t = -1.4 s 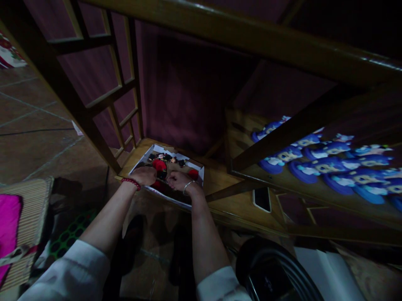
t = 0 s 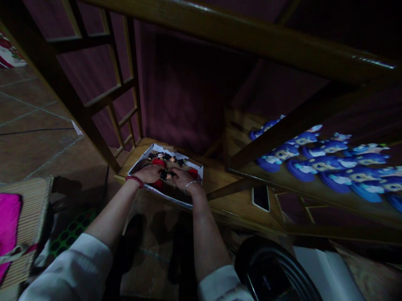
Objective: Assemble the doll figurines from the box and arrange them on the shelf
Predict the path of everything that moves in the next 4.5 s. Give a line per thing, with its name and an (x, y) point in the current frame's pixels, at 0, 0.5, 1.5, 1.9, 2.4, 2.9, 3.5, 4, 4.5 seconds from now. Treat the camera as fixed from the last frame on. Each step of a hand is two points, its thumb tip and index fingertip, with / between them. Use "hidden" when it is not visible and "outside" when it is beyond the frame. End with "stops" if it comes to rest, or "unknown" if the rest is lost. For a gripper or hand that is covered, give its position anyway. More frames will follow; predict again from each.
black-haired doll figurine in dark outfit: (163, 175) (166, 173) (170, 172) (173, 172) (174, 172) (177, 173) (178, 174) (178, 175) (177, 165)
left hand: (161, 174)/(167, 171) (163, 175)/(171, 168) (167, 175)/(174, 167) (171, 173)/(175, 164) (173, 175)/(180, 166) (174, 177)/(183, 167) (163, 171)/(168, 166) (154, 170)/(153, 168) unknown
right hand: (172, 178)/(168, 171) (173, 177)/(169, 171) (177, 174)/(173, 168) (175, 174)/(172, 172) (176, 177)/(172, 168) (176, 177)/(176, 170) (175, 177)/(173, 172) (177, 177)/(173, 170) (177, 168)/(177, 162)

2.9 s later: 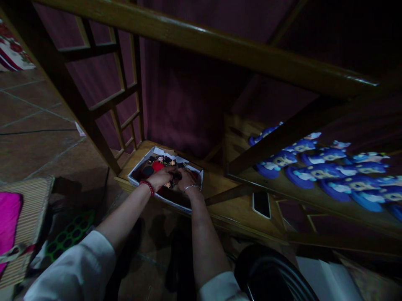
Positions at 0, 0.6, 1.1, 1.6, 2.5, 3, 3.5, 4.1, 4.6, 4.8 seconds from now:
black-haired doll figurine in dark outfit: (177, 176) (178, 178) (177, 178) (177, 168) (178, 168) (176, 168) (177, 165) (177, 162) stops
left hand: (173, 181)/(183, 171) (163, 174)/(168, 170) (154, 173)/(153, 171) unknown
right hand: (175, 181)/(176, 174) (175, 181)/(173, 175) (177, 180)/(173, 173) (177, 171)/(177, 165) (180, 172)/(180, 160) (177, 171)/(178, 161) (177, 169)/(180, 159) (179, 166)/(182, 157) (179, 165)/(181, 155) (179, 165)/(181, 153)

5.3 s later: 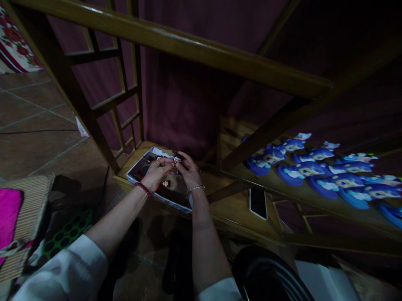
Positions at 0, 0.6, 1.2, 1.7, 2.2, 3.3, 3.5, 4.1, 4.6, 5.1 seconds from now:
left hand: (177, 165)/(174, 163) (169, 165)/(170, 163) (152, 168)/(153, 167) (155, 175)/(154, 170) (153, 176)/(152, 173) (169, 166)/(173, 160) (171, 163)/(174, 161) (169, 162)/(174, 157) stops

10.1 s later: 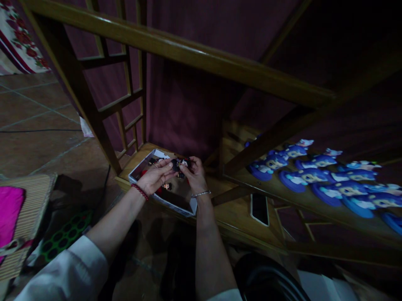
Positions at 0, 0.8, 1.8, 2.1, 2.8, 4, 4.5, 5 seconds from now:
black-haired doll figurine in dark outfit: (183, 164) (185, 163) (184, 166) (185, 166) (183, 168) (183, 178) (179, 193) (166, 216)
round black figurine base: (176, 166) (177, 165) (176, 167) (177, 168) (175, 170) (175, 182) (165, 206) (149, 231)
left hand: (173, 166)/(174, 161) (173, 167)/(176, 158) (174, 168)/(176, 160) (175, 168)/(176, 161) (175, 170)/(176, 167) (174, 185)/(174, 178) (162, 207)/(165, 201) (142, 236)/(154, 218)
right hand: (182, 166)/(189, 160) (183, 165)/(186, 155) (182, 167)/(184, 159) (181, 167)/(184, 160) (180, 171)/(179, 164) (180, 184)/(177, 170) (176, 207)/(162, 191) (163, 227)/(144, 197)

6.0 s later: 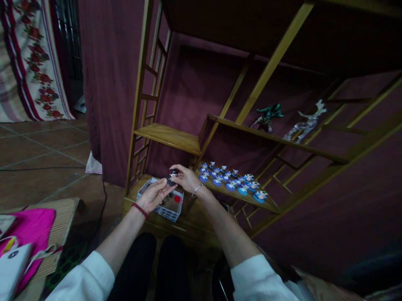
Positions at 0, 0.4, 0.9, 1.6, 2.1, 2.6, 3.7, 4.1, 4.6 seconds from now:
black-haired doll figurine in dark outfit: (173, 175) (170, 174) (172, 165) (176, 162) (185, 165) (178, 159) (173, 169) (172, 166) (171, 157)
round black figurine base: (171, 181) (168, 181) (170, 172) (176, 170) (184, 172) (177, 167) (171, 175) (170, 173) (170, 165)
left hand: (168, 181)/(169, 180) (167, 181)/(169, 178) (166, 171)/(169, 167) (171, 169)/(175, 166) (179, 171)/(183, 169) (172, 167)/(177, 165) (168, 175)/(171, 171) (166, 173)/(170, 168) (165, 164)/(169, 158)
right hand: (171, 180)/(169, 171) (171, 178)/(167, 170) (176, 169)/(177, 157) (154, 195)/(147, 203) (156, 189)/(148, 199) (157, 192)/(157, 194) (171, 173)/(172, 164) (171, 170)/(171, 163) (169, 169)/(170, 158)

